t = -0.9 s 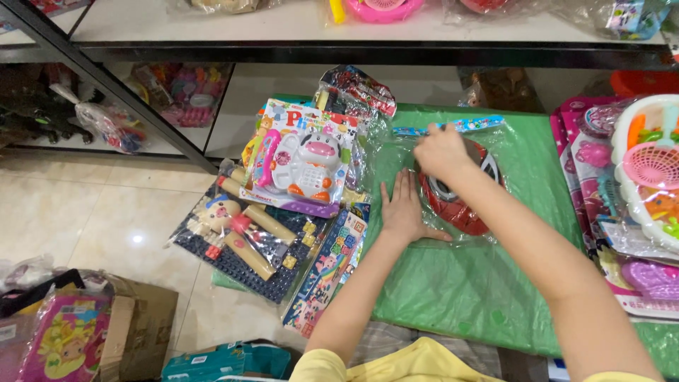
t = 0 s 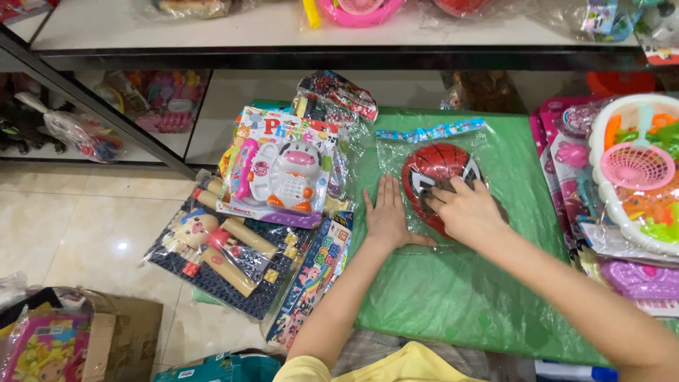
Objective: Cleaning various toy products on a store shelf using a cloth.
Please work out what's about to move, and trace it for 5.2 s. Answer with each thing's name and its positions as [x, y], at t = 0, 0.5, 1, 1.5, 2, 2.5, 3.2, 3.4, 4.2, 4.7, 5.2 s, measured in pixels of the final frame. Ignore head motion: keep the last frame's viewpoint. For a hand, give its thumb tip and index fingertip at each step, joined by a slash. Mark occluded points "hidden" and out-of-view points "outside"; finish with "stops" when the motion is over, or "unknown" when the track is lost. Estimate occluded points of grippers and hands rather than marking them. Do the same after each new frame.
red Spider-Man mask in clear plastic bag: [441, 183] [441, 183] [441, 183] [447, 192] [473, 172] [434, 169] [439, 202] [441, 200] [436, 198] [435, 196] [429, 195]
gray-brown cleaning cloth: [443, 195] [442, 149] [448, 181] [512, 206] [539, 208] [472, 230] [424, 187] [429, 177] [426, 169] [411, 193] [435, 164]
left hand: [432, 249]/[390, 180] [434, 249]/[391, 179] [434, 247]/[391, 178] [437, 248]/[398, 175] [444, 247]/[421, 175] [425, 198]/[402, 165] [406, 214]/[404, 173] [410, 213]/[406, 170] [396, 187]/[408, 178] [402, 195]/[407, 177] [400, 197]/[409, 180]
right hand: [451, 215]/[432, 201] [445, 138]/[441, 134] [448, 206]/[443, 196] [499, 185]/[508, 172] [517, 192]/[517, 185] [453, 215]/[466, 172] [421, 187]/[413, 177] [430, 175]/[431, 161] [419, 175]/[425, 161] [418, 205]/[406, 186] [441, 173]/[435, 156]

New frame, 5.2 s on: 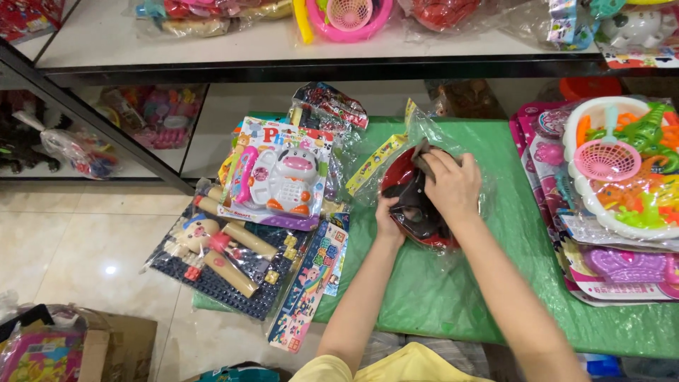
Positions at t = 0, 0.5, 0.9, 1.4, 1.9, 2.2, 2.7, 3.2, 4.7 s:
red Spider-Man mask in clear plastic bag: [421, 194] [423, 190] [428, 191] [442, 186] [452, 177] [450, 185] [427, 163] [395, 129] [378, 36]
gray-brown cleaning cloth: [425, 161] [407, 199] [410, 204] [427, 228] [433, 220] [460, 188] [491, 215] [495, 203] [495, 203]
left hand: [393, 198]/[401, 182] [371, 184]/[404, 179] [384, 180]/[392, 174] [408, 165]/[407, 165] [425, 178]/[424, 180] [423, 181]/[417, 182] [399, 162]/[391, 164] [360, 138]/[347, 133] [355, 103]/[336, 83]
right hand: [432, 171]/[425, 155] [420, 209]/[408, 203] [414, 218]/[409, 199] [429, 233]/[414, 220] [440, 238]/[428, 227] [463, 205]/[460, 185] [487, 215]/[486, 198] [376, 226]/[386, 191] [447, 81]/[441, 61]

